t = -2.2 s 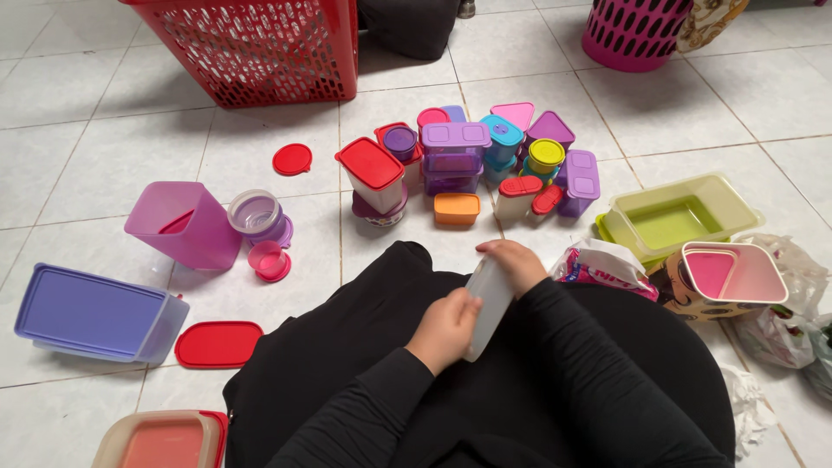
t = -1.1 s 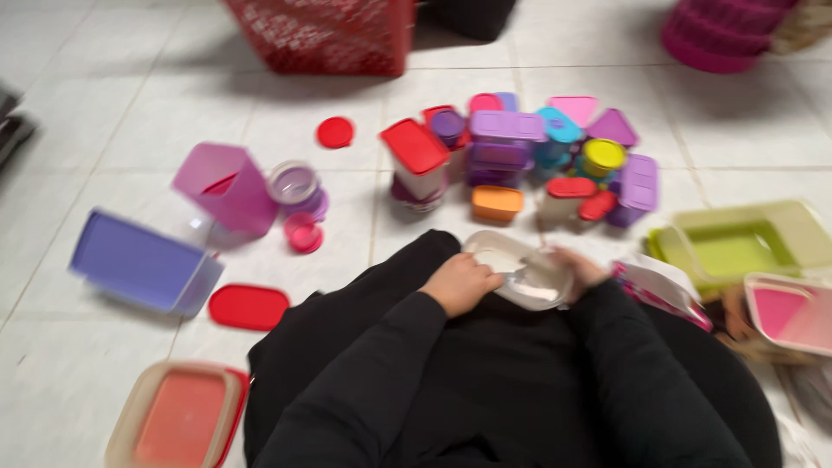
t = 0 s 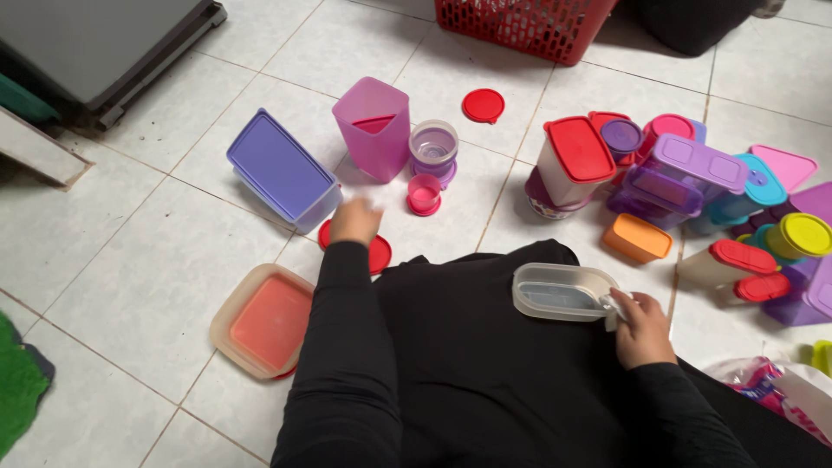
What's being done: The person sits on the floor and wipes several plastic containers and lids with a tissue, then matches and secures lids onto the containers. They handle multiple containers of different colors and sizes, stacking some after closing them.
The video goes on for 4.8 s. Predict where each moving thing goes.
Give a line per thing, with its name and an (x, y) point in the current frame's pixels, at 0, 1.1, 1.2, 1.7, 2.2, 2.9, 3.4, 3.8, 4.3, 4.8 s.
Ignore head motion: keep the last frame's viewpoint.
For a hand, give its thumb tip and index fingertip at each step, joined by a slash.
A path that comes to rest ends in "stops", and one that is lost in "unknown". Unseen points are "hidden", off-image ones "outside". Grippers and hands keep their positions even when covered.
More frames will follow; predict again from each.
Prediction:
clear oval plastic container: (563, 292) (569, 299) (574, 304) (568, 301) (561, 299) (561, 299) (561, 299) (561, 299) (595, 327) (561, 340)
red oval lid: (361, 248) (375, 233) (394, 235) (684, 374) (673, 387) (634, 290) (650, 305) (620, 277) (589, 297) (593, 308)
crumpled white tissue: (612, 309) (593, 314) (599, 311) (657, 302) (664, 331) (617, 382) (642, 314) (626, 316) (596, 406) (596, 406)
left hand: (386, 209)/(375, 202) (371, 231)/(365, 238) (377, 238)/(374, 243) (616, 322)/(629, 325) (612, 330)/(625, 334) (637, 281)/(658, 285) (614, 280)/(675, 322) (620, 269)/(624, 267) (592, 348)/(617, 282) (580, 297)/(556, 293)
right hand: (623, 320)/(612, 291) (605, 335)/(593, 304) (614, 333)/(603, 299) (647, 343)/(664, 294) (631, 419)/(664, 349) (651, 335)/(620, 351) (604, 366)/(640, 311) (611, 352)/(617, 333) (621, 328)/(618, 336) (589, 343)/(588, 351)

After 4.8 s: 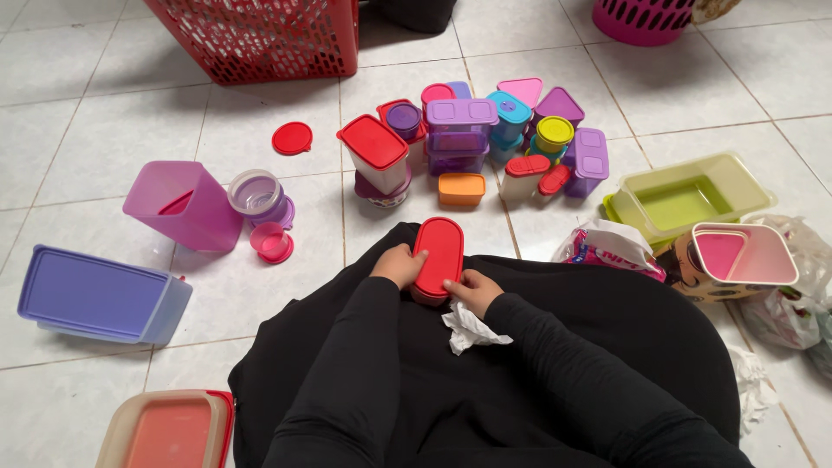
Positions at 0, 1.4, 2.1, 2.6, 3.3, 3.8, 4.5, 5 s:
clear oval plastic container: (430, 295) (475, 200) (470, 235) (484, 249) (477, 235) (477, 241) (478, 247) (478, 253)
red oval lid: (438, 256) (477, 252) (469, 281) (480, 300) (475, 296) (470, 236) (480, 212) (478, 225)
left hand: (424, 253)/(410, 260) (451, 251)/(447, 255) (464, 258)/(442, 256) (478, 272)/(449, 274) (466, 246)/(444, 264) (451, 237)/(459, 233) (383, 223)/(420, 207) (459, 278)/(448, 227)
right hand: (449, 284)/(454, 291) (499, 247)/(497, 232) (486, 256)/(504, 251) (495, 284)/(515, 272) (491, 248)/(509, 255) (492, 252)/(484, 230) (504, 264)/(516, 219) (497, 275)/(513, 225)

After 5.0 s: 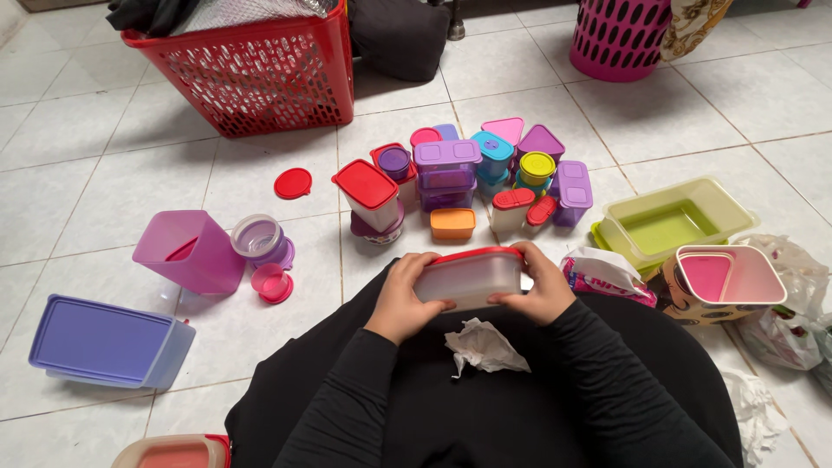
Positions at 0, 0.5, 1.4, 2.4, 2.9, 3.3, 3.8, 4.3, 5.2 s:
clear oval plastic container: (469, 281) (471, 293) (477, 276) (338, 262) (328, 235) (330, 217) (329, 247) stops
red oval lid: (468, 254) (458, 271) (483, 243) (322, 245) (320, 233) (321, 214) (328, 226) stops
crumpled white tissue: (485, 347) (485, 347) (485, 347) (485, 347) (387, 279) (319, 224) (308, 251) (298, 276) (314, 281)
small pink cup: (270, 281) (270, 281) (270, 281) (270, 281) (270, 281) (270, 281) (270, 281) (265, 272) (323, 246)
left hand: (452, 306)/(438, 257) (461, 312)/(465, 269) (473, 307)/(454, 254) (325, 264)/(297, 250) (312, 237)/(305, 226) (313, 236)/(301, 221) (337, 240)/(338, 226) (249, 274)/(234, 288) (284, 220)/(304, 227)
right hand: (489, 302)/(502, 253) (476, 307)/(481, 266) (481, 305)/(489, 251) (436, 314)/(441, 287) (408, 279)/(398, 270) (335, 244)/(334, 234) (356, 257)/(359, 250) (319, 268)/(313, 258) (332, 250)/(328, 235)

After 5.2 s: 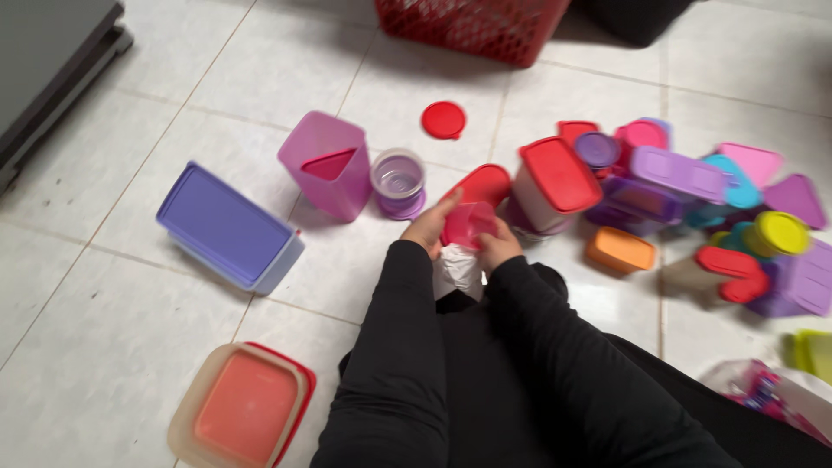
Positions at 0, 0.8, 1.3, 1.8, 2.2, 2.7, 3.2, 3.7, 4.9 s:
crumpled white tissue: (458, 272) (671, 429) (809, 434) (689, 412) (726, 451) outside outside outside (763, 446)
small pink cup: (469, 224) (656, 351) (612, 355) (621, 360) (644, 376) (649, 382) (629, 381) (630, 376) (649, 392)
left hand: (455, 190)/(466, 201) (642, 334)/(641, 333) (626, 343)/(641, 355) (660, 377)/(648, 361) (679, 405)/(685, 376) (681, 440)/(700, 378) (645, 368)/(658, 373) (632, 354)/(651, 370) (675, 398)/(679, 395)
right hand: (480, 235)/(479, 214) (689, 381)/(686, 350) (765, 417)/(802, 402) (627, 427)/(644, 426) (696, 422)/(676, 405) (703, 410)/(678, 388) (673, 444)/(672, 410) outside/(662, 424) (694, 393)/(653, 380)

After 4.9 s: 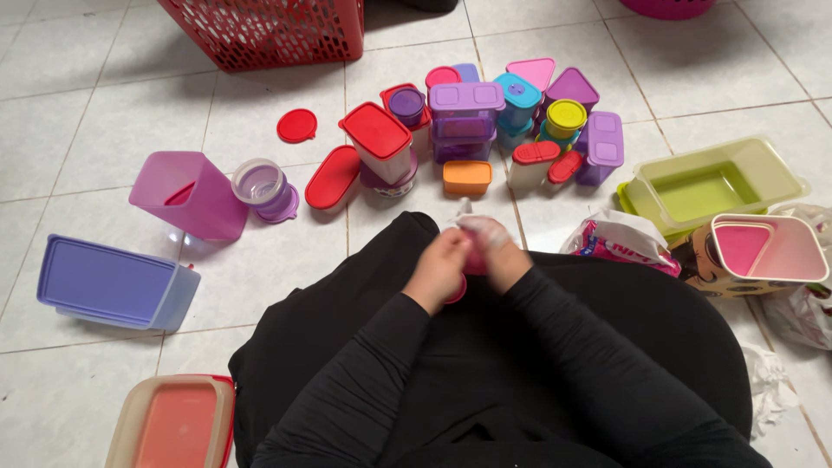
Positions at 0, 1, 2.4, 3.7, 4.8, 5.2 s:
crumpled white tissue: (478, 227) (483, 297) stops
small pink cup: (474, 254) (420, 236) (466, 215) hidden (478, 191) (475, 185)
small round pink lid: (456, 290) (436, 277) (469, 227) (481, 218) (502, 194) (487, 195)
left hand: (470, 241)/(474, 238) (420, 225)/(403, 222) (466, 230)/(459, 197) (454, 205)/(465, 200) (484, 219)/(456, 177) (455, 206)/(455, 178)
right hand: (472, 229)/(456, 237) (440, 290)/(439, 268) (491, 224)/(481, 204) (480, 211)/(476, 201) (512, 202)/(504, 175) (486, 218)/(493, 181)

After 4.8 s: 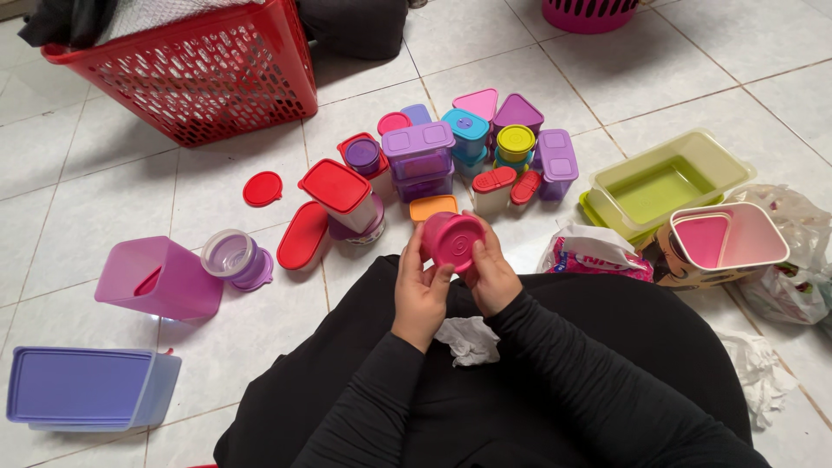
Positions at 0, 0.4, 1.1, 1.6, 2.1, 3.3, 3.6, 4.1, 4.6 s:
small pink cup: (442, 235) (438, 230) (437, 236) (441, 237) hidden hidden hidden (470, 232) (518, 146)
small round pink lid: (458, 244) (443, 248) (445, 261) (449, 263) (453, 267) (456, 269) (453, 268) (466, 222) (519, 135)
left hand: (450, 265)/(418, 225) (420, 256)/(417, 226) (423, 258)/(422, 237) (429, 258)/(426, 239) (433, 255)/(434, 247) (437, 246)/(439, 252) (443, 247)/(440, 253) (433, 247)/(434, 245) (519, 165)/(494, 130)
right hand: (477, 241)/(466, 213) (455, 260)/(456, 222) (469, 246)/(451, 234) (471, 246)/(448, 235) (468, 246)/(453, 246) (469, 247)/(447, 243) (467, 244)/(449, 242) (473, 222)/(474, 214) (517, 158)/(529, 146)

